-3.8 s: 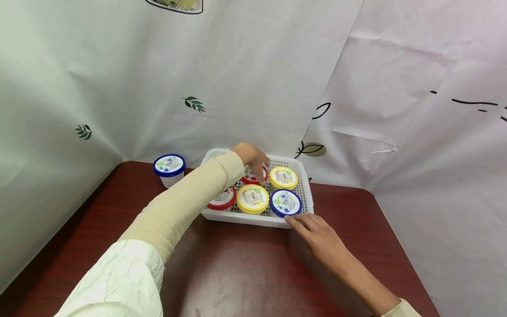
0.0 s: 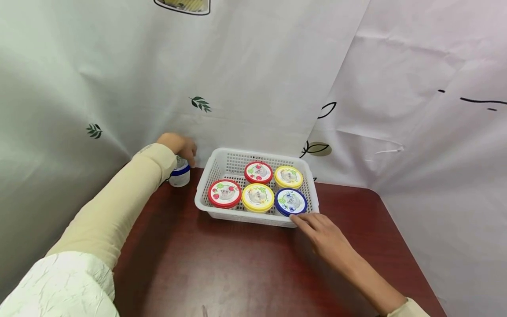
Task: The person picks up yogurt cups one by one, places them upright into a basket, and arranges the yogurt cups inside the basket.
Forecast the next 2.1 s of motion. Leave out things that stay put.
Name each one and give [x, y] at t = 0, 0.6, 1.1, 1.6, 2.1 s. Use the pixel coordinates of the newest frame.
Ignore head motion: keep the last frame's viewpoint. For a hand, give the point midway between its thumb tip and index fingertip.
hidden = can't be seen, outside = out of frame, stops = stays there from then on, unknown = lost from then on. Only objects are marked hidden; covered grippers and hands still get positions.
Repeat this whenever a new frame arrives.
yogurt cup with blue lid: [179, 172] [178, 170] [174, 171] [174, 167] [178, 161]
left hand: [186, 160] [180, 167] [176, 167] [177, 162] [181, 156]

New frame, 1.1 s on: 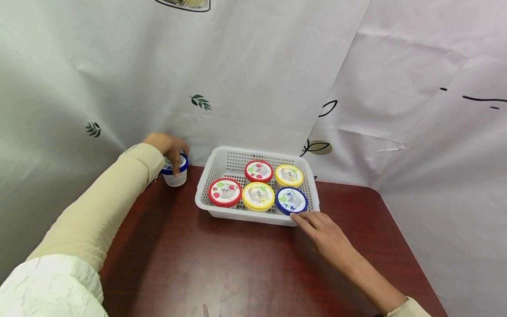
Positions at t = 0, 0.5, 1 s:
yogurt cup with blue lid: [174, 170] [174, 166] [178, 160]
left hand: [176, 166] [177, 160] [181, 155]

